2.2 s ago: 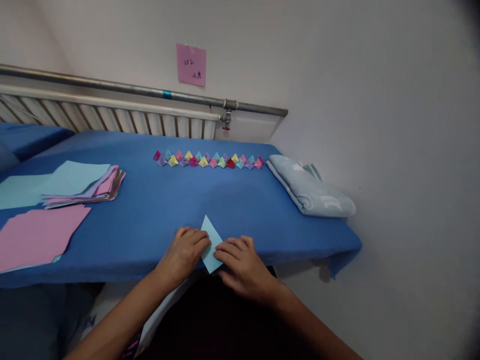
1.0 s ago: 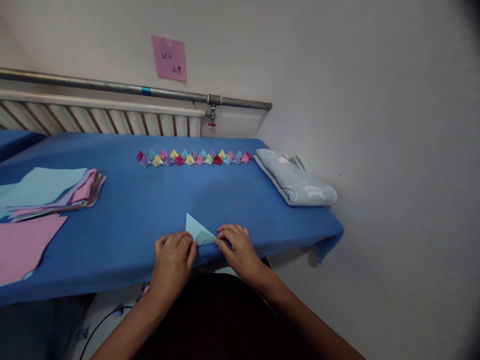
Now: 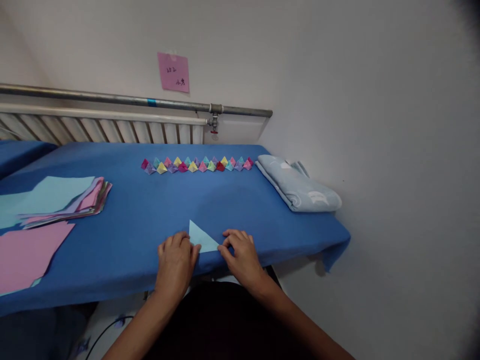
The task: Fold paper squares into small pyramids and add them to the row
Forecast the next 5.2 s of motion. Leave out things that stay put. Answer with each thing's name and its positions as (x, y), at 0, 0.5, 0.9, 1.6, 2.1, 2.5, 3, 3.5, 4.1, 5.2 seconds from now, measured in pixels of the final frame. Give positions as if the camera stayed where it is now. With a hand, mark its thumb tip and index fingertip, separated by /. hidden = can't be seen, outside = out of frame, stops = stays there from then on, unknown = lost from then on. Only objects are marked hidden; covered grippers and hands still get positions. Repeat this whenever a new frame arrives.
light blue folded paper: (200, 239) (200, 239) (202, 239) (200, 241) (198, 240) (198, 242) (189, 260) (175, 271) (181, 277) (198, 254)
left hand: (197, 243)/(192, 247) (197, 243)/(192, 247) (197, 243)/(191, 247) (190, 245)/(187, 244) (197, 261)/(200, 247) (181, 272)/(183, 275) (183, 264)/(179, 276) (168, 265)/(173, 275) (169, 270)/(178, 276) (199, 268)/(190, 236)
right hand: (221, 244)/(223, 250) (223, 244)/(224, 251) (227, 247)/(220, 244) (219, 270)/(209, 255) (212, 264)/(201, 243) (209, 264)/(197, 259) (206, 288)/(196, 283) (185, 254)/(183, 235) (183, 267)/(180, 236) (203, 244)/(200, 241)

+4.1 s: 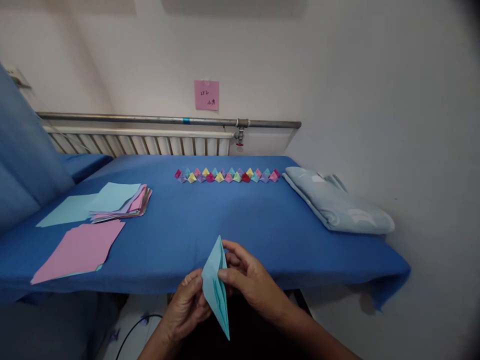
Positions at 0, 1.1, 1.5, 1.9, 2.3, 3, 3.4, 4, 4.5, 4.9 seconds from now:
light blue folded paper: (215, 283) (229, 263) (227, 256) (227, 257) (229, 259) (224, 270) (222, 269) (231, 279) (231, 284) (221, 274)
left hand: (204, 274)/(210, 282) (231, 277)/(220, 244) (229, 264)/(220, 237) (216, 260)/(218, 238) (218, 259)/(219, 250) (218, 253)/(217, 246) (219, 265)/(216, 244) (223, 268)/(223, 266) (229, 271)/(227, 281) (221, 264)/(218, 276)
right hand: (220, 273)/(215, 243) (234, 254)/(231, 251) (234, 254)/(224, 248) (230, 252)/(223, 249) (230, 254)/(222, 246) (236, 262)/(219, 254) (243, 260)/(233, 247) (238, 260)/(236, 267) (232, 262)/(232, 267) (236, 270)/(239, 280)

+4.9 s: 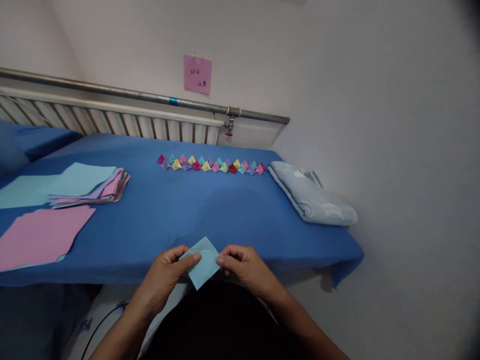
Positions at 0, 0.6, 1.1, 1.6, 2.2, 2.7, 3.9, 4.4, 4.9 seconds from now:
light blue folded paper: (202, 262) (208, 258) (206, 260) (205, 243) (204, 232) (204, 244) stops
left hand: (202, 252)/(198, 263) (204, 248)/(202, 258) (208, 255)/(208, 260) (197, 241)/(198, 239) (205, 252)/(213, 242) (199, 262)/(206, 249) (195, 246)/(199, 242) (192, 238)/(192, 240) (193, 235)/(190, 239)
right hand: (217, 257)/(219, 267) (216, 251)/(221, 256) (216, 251)/(218, 253) (216, 239)/(212, 228) (199, 249)/(194, 234) (212, 244)/(205, 233) (214, 245)/(207, 244) (218, 238)/(216, 243) (218, 237)/(219, 243)

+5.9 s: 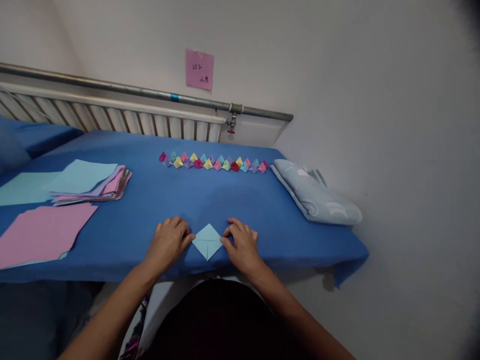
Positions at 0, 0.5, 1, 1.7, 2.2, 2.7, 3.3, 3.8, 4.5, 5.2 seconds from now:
left hand: (194, 234)/(188, 235) (201, 243)/(215, 239) (188, 244)/(204, 238) (192, 245)/(199, 240) (196, 238)/(198, 239) (195, 235)/(195, 238) (195, 232)/(193, 237) (195, 233)/(192, 236) (196, 245)/(206, 240) (195, 251)/(207, 238)
right hand: (224, 237)/(224, 238) (227, 238)/(221, 234) (219, 246)/(205, 237) (211, 245)/(202, 241) (210, 239)/(205, 242) (211, 235)/(209, 241) (210, 237)/(204, 240) (207, 236)/(206, 240) (207, 236)/(206, 237) (208, 229)/(207, 220)

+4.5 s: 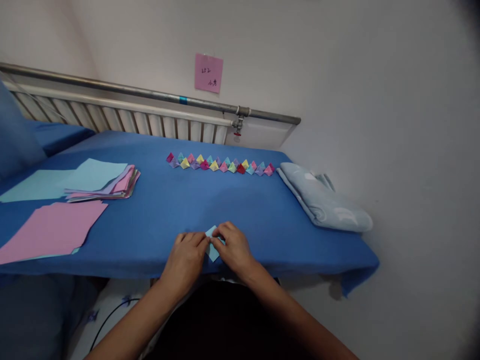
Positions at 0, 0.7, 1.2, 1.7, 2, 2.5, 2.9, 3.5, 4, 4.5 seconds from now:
light blue folded paper: (212, 244) (214, 243) (215, 244) (214, 244) (216, 244) (215, 242) (216, 238) (220, 222) (220, 230) (217, 247)
left hand: (202, 246)/(212, 242) (201, 252)/(213, 239) (196, 256)/(212, 242) (194, 252)/(209, 241) (208, 234)/(211, 238) (207, 237)/(216, 231) (213, 234)/(218, 226) (222, 232)/(218, 223) (208, 226)/(216, 228) (207, 254)/(215, 248)
right hand: (213, 238)/(212, 238) (214, 230)/(213, 222) (214, 224)/(213, 220) (219, 233)/(222, 221) (222, 233)/(222, 222) (234, 228)/(233, 220) (237, 224)/(236, 219) (222, 227)/(221, 229) (230, 232)/(224, 229) (228, 255)/(220, 246)

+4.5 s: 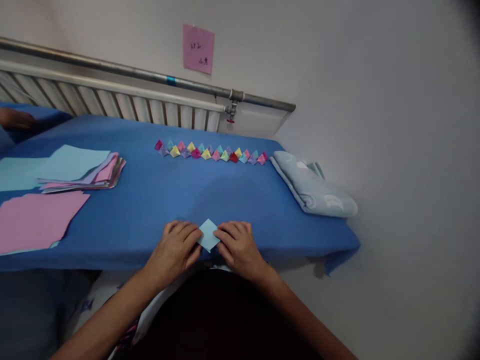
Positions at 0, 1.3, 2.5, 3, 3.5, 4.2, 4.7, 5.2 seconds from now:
left hand: (198, 242)/(206, 235) (200, 225)/(195, 231) (207, 230)/(212, 231) (209, 235)/(211, 235) (201, 225)/(204, 228) (194, 228)/(194, 229) (194, 228)/(192, 233) (194, 228)/(192, 233)
right hand: (219, 242)/(211, 234) (219, 228)/(222, 236) (217, 228)/(224, 232) (221, 229)/(226, 227) (210, 231)/(211, 231) stops

